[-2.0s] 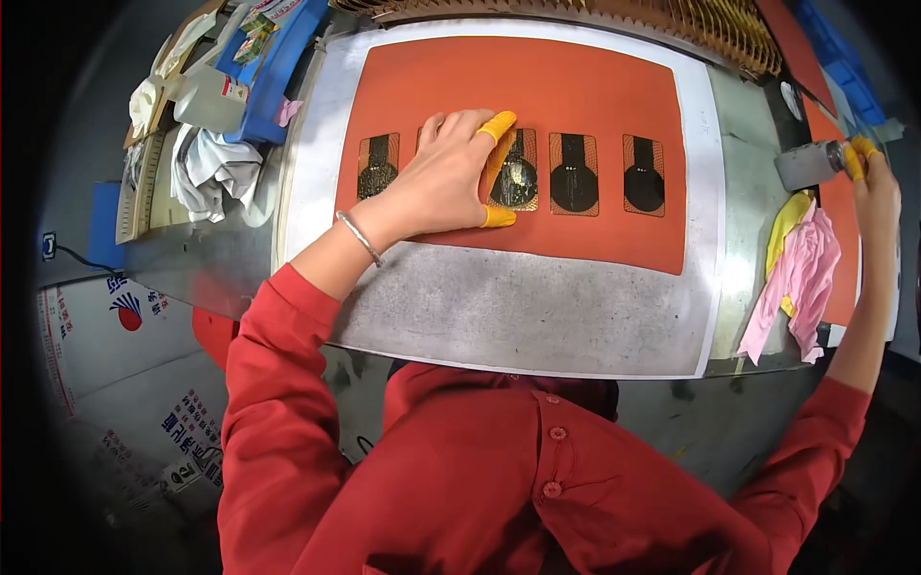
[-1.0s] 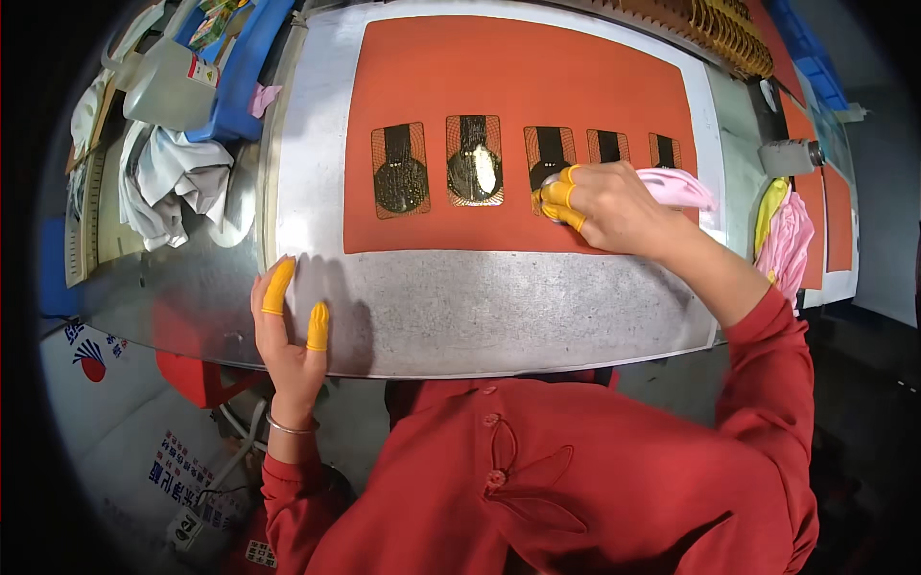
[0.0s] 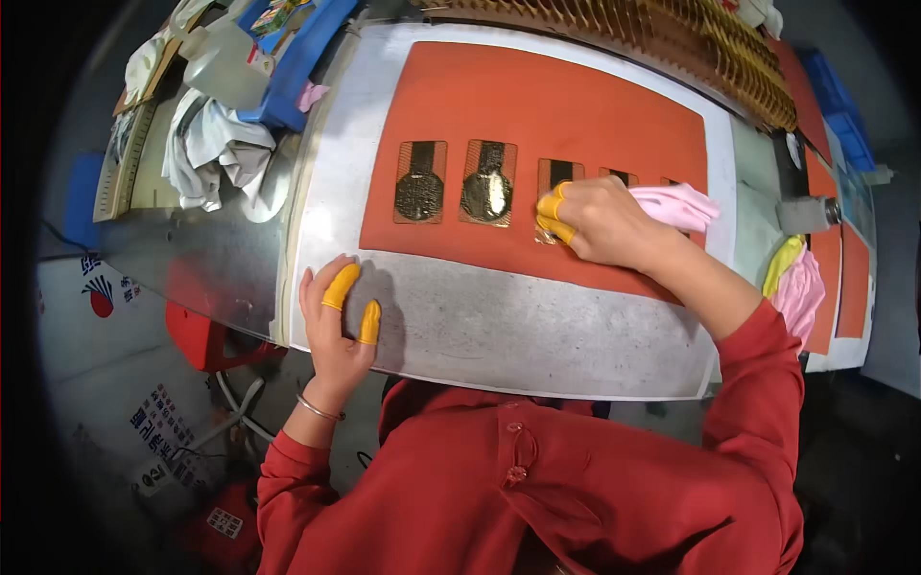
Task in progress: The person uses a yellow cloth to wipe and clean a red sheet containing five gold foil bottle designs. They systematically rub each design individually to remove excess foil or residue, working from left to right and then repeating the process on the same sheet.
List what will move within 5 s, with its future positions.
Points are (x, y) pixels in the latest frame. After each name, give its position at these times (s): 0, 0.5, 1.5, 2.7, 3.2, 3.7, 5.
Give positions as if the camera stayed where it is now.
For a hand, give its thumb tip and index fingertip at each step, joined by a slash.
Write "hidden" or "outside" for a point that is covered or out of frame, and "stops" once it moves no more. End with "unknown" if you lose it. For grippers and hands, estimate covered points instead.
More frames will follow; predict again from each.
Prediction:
small pink wiping cloth: (671, 206) (652, 194) (631, 196) (590, 163) (798, 261) hidden (717, 294)
clear plate with black bottle design: (619, 177) (619, 177) (619, 177) (619, 177) (619, 177) (618, 213) (622, 215)
left hand: (372, 299)/(358, 265) (380, 308)/(368, 272) (377, 315)/(371, 286) (378, 321)/(370, 296) (531, 254)/(546, 158) (591, 252)/(623, 163) (316, 174)/(300, 138)
right hand: (560, 202)/(562, 197) (507, 171)/(515, 162) (511, 212)/(523, 207) (442, 174)/(445, 167) (822, 234)/(813, 237) (838, 214)/(840, 210) (622, 233)/(629, 227)

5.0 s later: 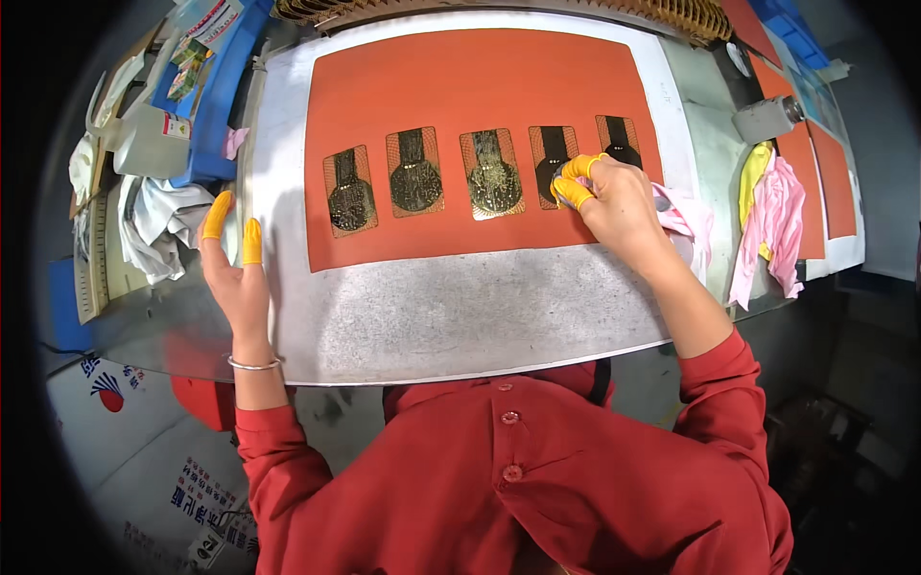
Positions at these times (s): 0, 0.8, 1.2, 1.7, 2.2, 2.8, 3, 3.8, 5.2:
small pink wiping cloth: (682, 220) (677, 212) (679, 212) (682, 214) (682, 214) (684, 209) (667, 191) (690, 203) (659, 155)
left hand: (252, 222)/(228, 194) (296, 217)/(294, 187) stops
right hand: (562, 185)/(569, 177) (560, 164)/(568, 163) (557, 163)/(564, 162) (565, 182)/(568, 176) (569, 195)/(570, 189) (565, 170)/(565, 163) (562, 158)/(564, 154) (571, 173)/(578, 170) (555, 134)/(560, 130)

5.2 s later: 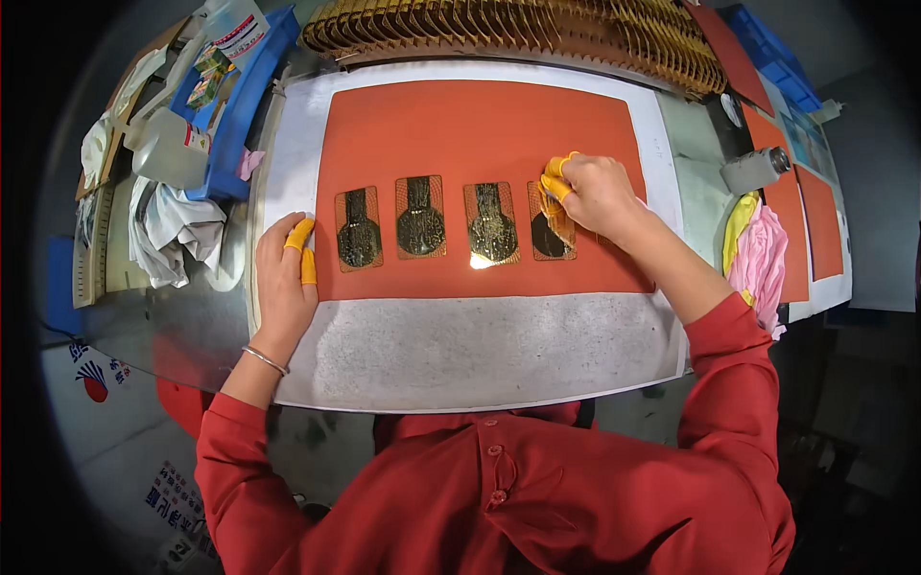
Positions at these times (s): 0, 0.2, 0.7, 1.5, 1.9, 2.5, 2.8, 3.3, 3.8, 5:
small pink wiping cloth: (646, 208) (647, 209) (648, 209) (663, 220) (671, 225) (658, 216) (667, 219) hidden hidden (700, 273)
left hand: (305, 254)/(307, 225) (305, 253)/(306, 224) (304, 253)/(305, 224) (301, 253)/(301, 225) (302, 253)/(303, 223) (302, 255)/(300, 225) (294, 249)/(293, 219) (281, 258)/(287, 220) (287, 254)/(288, 222) (293, 257)/(294, 224)
right hand: (551, 187)/(555, 183) (552, 183)/(555, 179) (551, 188)/(557, 185) (556, 190)/(560, 185) (558, 197)/(563, 195) (550, 221)/(558, 218) (600, 263)/(612, 254) (787, 158)/(790, 158) (778, 146)/(780, 142) (610, 211)/(612, 207)

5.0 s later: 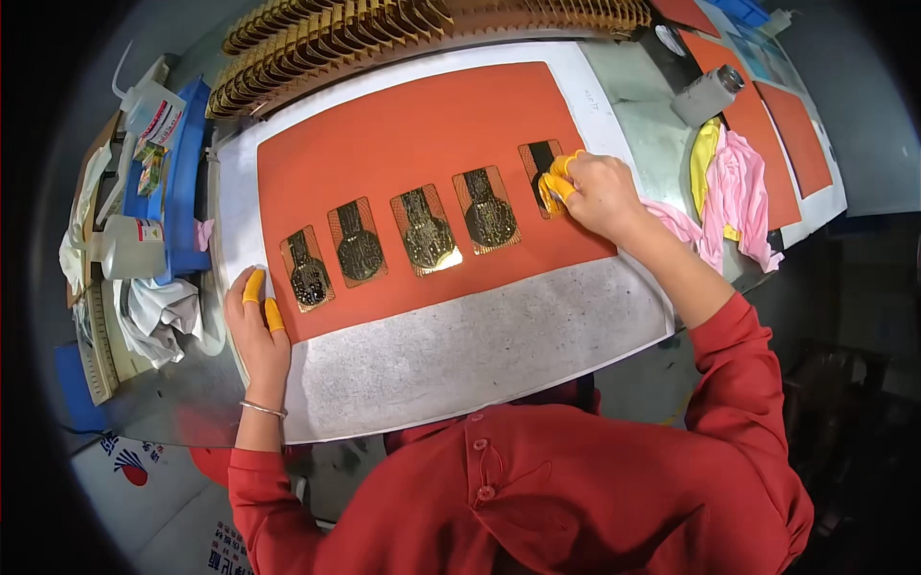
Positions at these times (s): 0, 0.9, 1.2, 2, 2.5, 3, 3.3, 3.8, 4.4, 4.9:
small pink wiping cloth: (671, 221) (675, 214) (675, 217) (669, 196) (660, 167) (663, 186) (666, 190) (666, 170) (665, 174) (669, 177)
right hand: (557, 179)/(559, 174) (559, 185)/(559, 180) (561, 192)/(563, 188) (561, 193)/(561, 188) (551, 168)/(553, 165) (563, 208)/(563, 201) (567, 213)/(574, 210) (557, 166)/(564, 164) (563, 187)/(569, 186) (570, 185)/(573, 184)

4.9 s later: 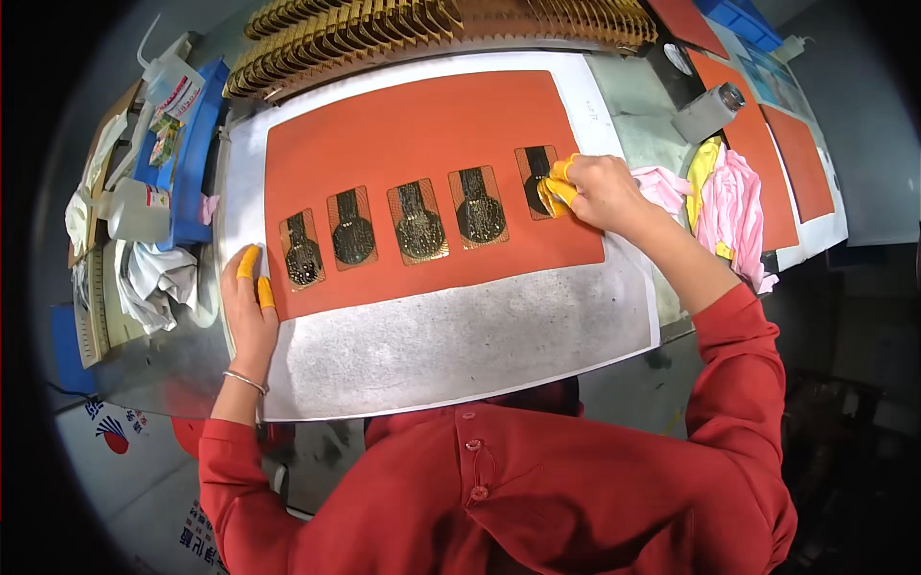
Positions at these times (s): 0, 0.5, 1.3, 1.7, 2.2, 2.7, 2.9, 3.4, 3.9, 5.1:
small pink wiping cloth: (659, 188) (666, 184) (764, 148) (628, 143) (648, 195) (651, 190) (652, 192) (650, 190) (650, 174) (645, 147)
right hand: (561, 192)/(564, 191) (605, 205)/(608, 199) (735, 85)/(738, 83) (605, 141)/(616, 131) (544, 158)/(547, 154) (542, 154)/(546, 149) (541, 160)/(549, 157) (542, 170)/(543, 164) (549, 164)/(547, 158) (542, 165)/(546, 161)

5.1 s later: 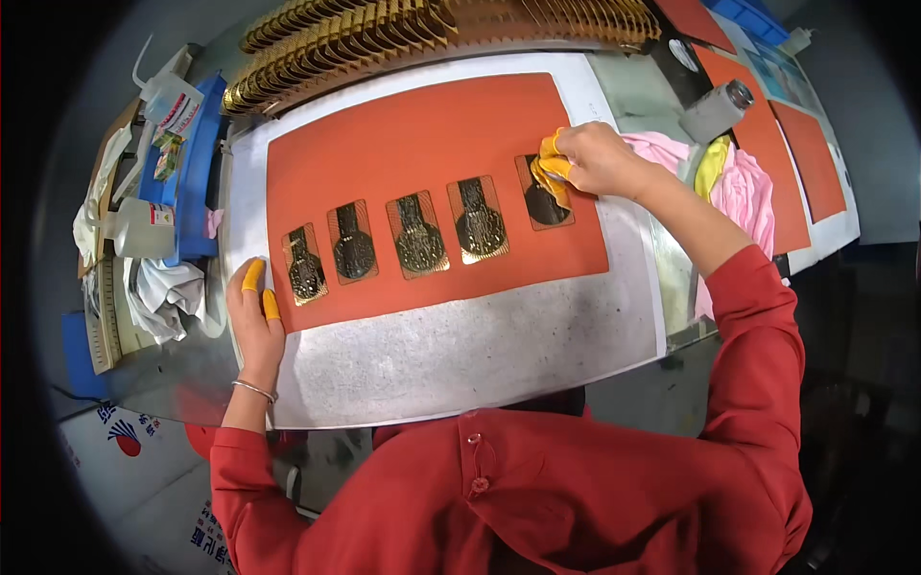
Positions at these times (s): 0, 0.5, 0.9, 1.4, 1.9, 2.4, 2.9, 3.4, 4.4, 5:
small pink wiping cloth: (655, 151) (634, 169) (633, 194) (612, 186) (561, 177) (502, 193) (460, 186) (422, 208) (667, 345) (656, 355)
clear plate with black bottle design: (545, 194) (545, 194) (545, 194) (545, 194) (545, 194) (545, 194) (545, 194) (545, 194) (548, 193) (548, 212)
left hand: (263, 296)/(258, 265) (264, 291)/(260, 263) (270, 294)/(264, 266) (271, 290)/(266, 261) (273, 288)/(268, 260) (282, 290)/(275, 260) (282, 288)/(274, 259) (285, 291)/(276, 258) (559, 230)/(533, 143) (546, 250)/(540, 164)
right hand: (549, 172)/(553, 167) (550, 207)/(558, 200) (533, 240)/(533, 232) (490, 207)/(495, 205) (422, 202)/(431, 197) (380, 235)/(388, 224) (344, 237)/(348, 229) (323, 242)/(324, 237) (685, 283)/(680, 282) (674, 291)/(672, 290)

